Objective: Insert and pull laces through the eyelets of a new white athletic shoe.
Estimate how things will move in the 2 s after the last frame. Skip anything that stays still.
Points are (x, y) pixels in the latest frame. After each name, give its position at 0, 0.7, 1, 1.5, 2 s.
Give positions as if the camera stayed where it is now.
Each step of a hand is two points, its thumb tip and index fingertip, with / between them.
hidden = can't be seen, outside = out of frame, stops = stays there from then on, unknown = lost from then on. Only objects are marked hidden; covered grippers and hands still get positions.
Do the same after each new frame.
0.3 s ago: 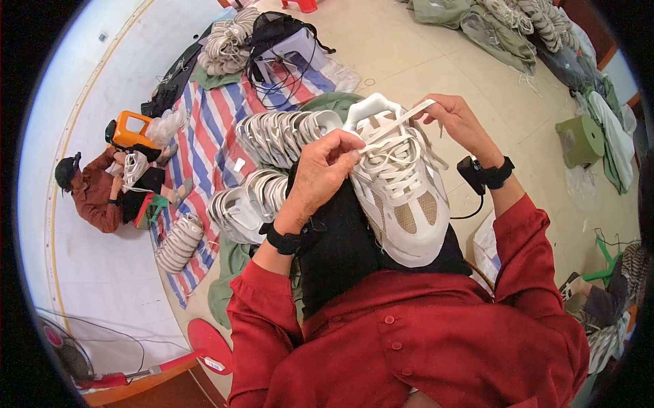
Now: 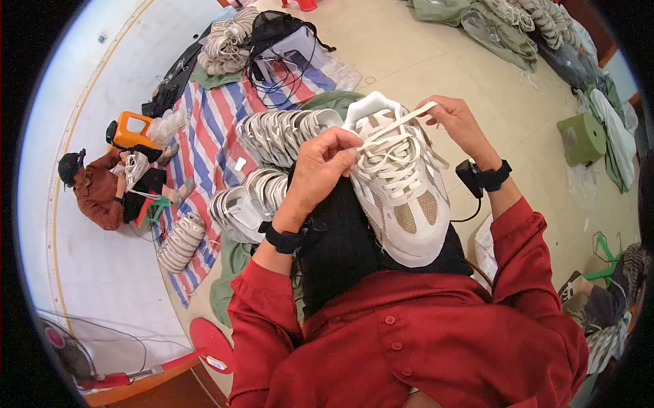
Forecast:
left hand: (353, 153)/(358, 144) (387, 132)/(392, 131) (394, 134)/(398, 132) (394, 130)/(394, 129) (373, 126)/(366, 122)
right hand: (427, 107)/(417, 109) (416, 127)/(414, 125) (414, 129)/(416, 131) (412, 116)/(416, 127) (426, 106)/(417, 119)

